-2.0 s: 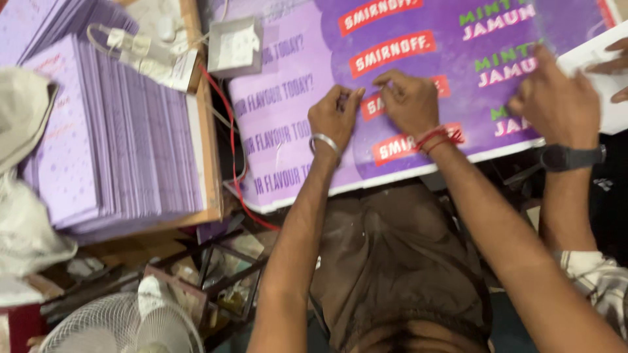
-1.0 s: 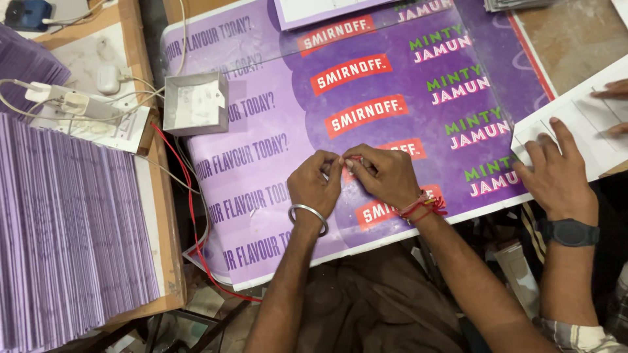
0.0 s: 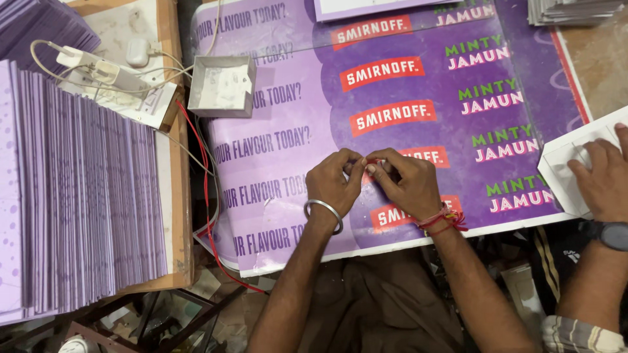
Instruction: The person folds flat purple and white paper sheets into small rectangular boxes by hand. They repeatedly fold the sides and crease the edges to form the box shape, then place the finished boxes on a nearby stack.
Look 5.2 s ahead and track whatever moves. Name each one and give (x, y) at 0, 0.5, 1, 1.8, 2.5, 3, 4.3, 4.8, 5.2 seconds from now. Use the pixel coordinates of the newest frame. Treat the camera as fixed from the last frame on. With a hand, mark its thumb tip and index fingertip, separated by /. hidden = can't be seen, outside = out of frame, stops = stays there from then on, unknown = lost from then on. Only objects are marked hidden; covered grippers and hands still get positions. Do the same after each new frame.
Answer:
purple and white card sheet: (599, 152) (599, 152) (599, 152) (599, 152) (599, 152) (599, 152) (599, 152) (599, 152) (408, 92)
left hand: (365, 161)/(358, 161) (363, 160)/(357, 160) (362, 159)/(357, 158) (359, 160)/(354, 155) (359, 160)/(354, 156) (358, 159)/(354, 157) (351, 155)/(349, 151) (350, 158)/(347, 154) (340, 165)/(335, 164)
right hand: (369, 168)/(371, 158) (367, 166)/(369, 156) (367, 166)/(369, 157) (365, 169)/(366, 157) (364, 170)/(365, 157) (364, 170)/(365, 157) (361, 164)/(362, 150) (357, 167)/(358, 154) (351, 170)/(369, 113)

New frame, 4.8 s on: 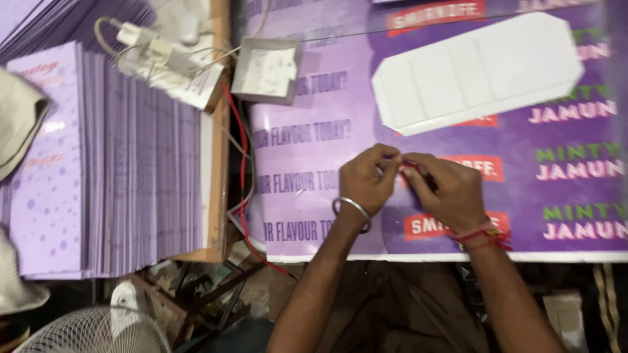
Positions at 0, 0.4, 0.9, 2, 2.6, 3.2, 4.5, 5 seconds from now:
purple and white card sheet: (478, 75) (478, 94) (455, 231) (398, 242) (400, 234) (400, 245) (415, 236) (393, 223)
left hand: (399, 158)/(396, 153) (387, 165)/(382, 163) (377, 196)/(370, 179) (364, 222)/(370, 199) (354, 220)/(354, 206) (448, 276)/(404, 210) (353, 268)/(345, 253) (361, 206)/(367, 188)
right hand: (405, 170)/(408, 156) (397, 171)/(428, 113) (448, 298)/(442, 274) (390, 256)/(392, 195) (427, 224)/(421, 188) (428, 227)/(415, 212) (474, 257)/(465, 203) (415, 229)/(404, 184)

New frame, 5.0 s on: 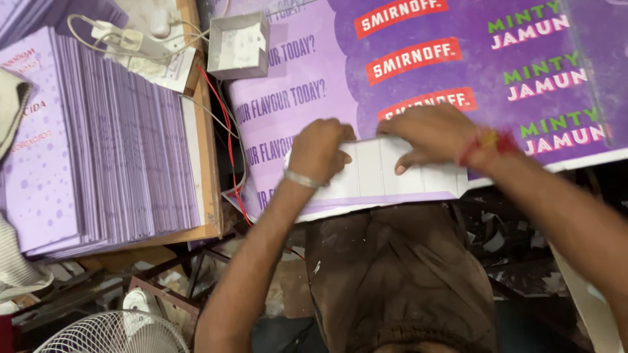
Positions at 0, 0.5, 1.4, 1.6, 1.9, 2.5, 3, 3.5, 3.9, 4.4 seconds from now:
purple and white card sheet: (378, 171) (380, 178) (403, 190) (402, 191) (402, 197) (390, 175) stops
left hand: (347, 161)/(350, 143) (395, 187)/(342, 152) (425, 249)/(418, 192) (390, 216)/(366, 162) (340, 176)/(317, 143) (341, 139)/(320, 73) (329, 127)/(339, 69) (335, 129)/(340, 68) (339, 131)/(322, 65) (330, 129)/(327, 66)
right hand: (399, 171)/(383, 133) (405, 182)/(391, 155) (429, 180)/(429, 163) (406, 170)/(403, 149) (408, 167)/(417, 159) (389, 117)/(396, 96) (390, 118)/(393, 95) (389, 118)/(398, 87) (388, 114)/(405, 90) (387, 116)/(402, 95)

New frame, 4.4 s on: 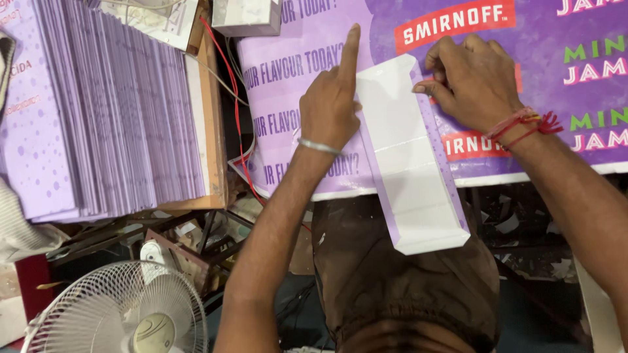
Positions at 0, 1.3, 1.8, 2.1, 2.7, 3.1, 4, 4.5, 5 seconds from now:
purple and white card sheet: (408, 157) (418, 165) (416, 168) (413, 175) (406, 180) (405, 164) (395, 162) (435, 183) (450, 137)
left hand: (349, 101)/(352, 28) (369, 118)/(365, 89) (403, 142)/(367, 78) (371, 183)/(347, 132) (398, 238)/(382, 187) (427, 126)/(404, 61) (418, 103)/(385, 43) (391, 139)/(360, 81) (394, 146)/(381, 101)
right hand: (415, 90)/(436, 66) (412, 105)/(419, 80) (405, 101)/(412, 89) (409, 128)/(417, 94) (396, 153)/(408, 99) (394, 126)/(389, 82) (451, 247)/(484, 205) (483, 215)/(508, 188) (535, 107)/(584, 64)

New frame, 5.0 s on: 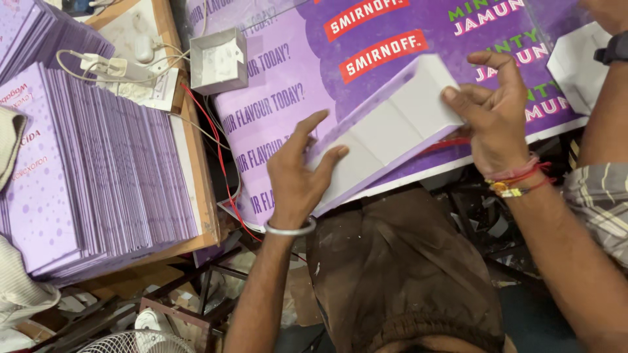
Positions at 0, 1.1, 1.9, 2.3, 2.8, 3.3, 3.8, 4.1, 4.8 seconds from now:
purple and white card sheet: (385, 133) (339, 156) (338, 155) (341, 152) (351, 169) (350, 185) (340, 188) (331, 191) (343, 200)
left hand: (341, 151)/(320, 115) (318, 149)/(280, 72) (320, 147)/(284, 72) (324, 148)/(289, 80) (328, 157)/(298, 90) (321, 154)/(308, 130) (316, 146)/(303, 131) (347, 153)/(307, 110) (336, 211)/(293, 189)
right hand: (441, 94)/(469, 55) (348, 115)/(339, 67) (351, 115)/(336, 72) (352, 112)/(342, 78) (356, 120)/(348, 94) (358, 140)/(340, 92) (349, 134)/(339, 124) (359, 133)/(339, 124) (350, 180)/(349, 138)

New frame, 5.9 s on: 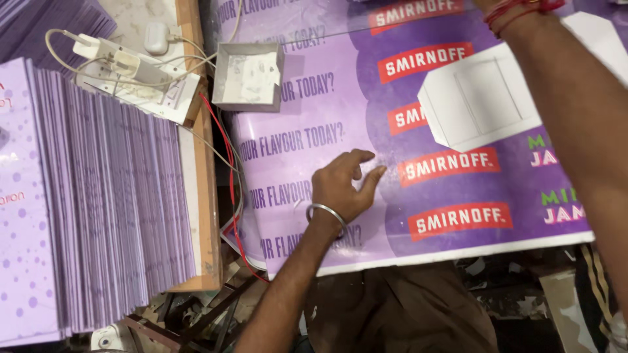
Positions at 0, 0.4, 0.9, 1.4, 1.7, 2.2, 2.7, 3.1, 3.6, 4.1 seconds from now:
purple and white card sheet: (404, 69) outside outside outside outside hidden hidden hidden hidden hidden
purple and white card sheet: (515, 86) (515, 86) (491, 236) (467, 243) (431, 237) (422, 209) (407, 212) (412, 209) (404, 214) (417, 217)
left hand: (383, 167)/(371, 157) (383, 173)/(369, 164) (393, 172)/(380, 166) (407, 257)/(401, 204) (374, 226)/(370, 205) (360, 213)/(359, 180) (391, 220)/(359, 179) (408, 240)/(355, 175) (385, 249)/(354, 209) (400, 305)/(372, 277)
right hand: outside outside/(460, 5) (455, 328)/(442, 256) outside/(416, 299) (442, 250)/(428, 175) (434, 209)/(427, 165) (426, 206)/(419, 183) (429, 204)/(426, 188) (427, 198)/(426, 168) (436, 220)/(440, 191)

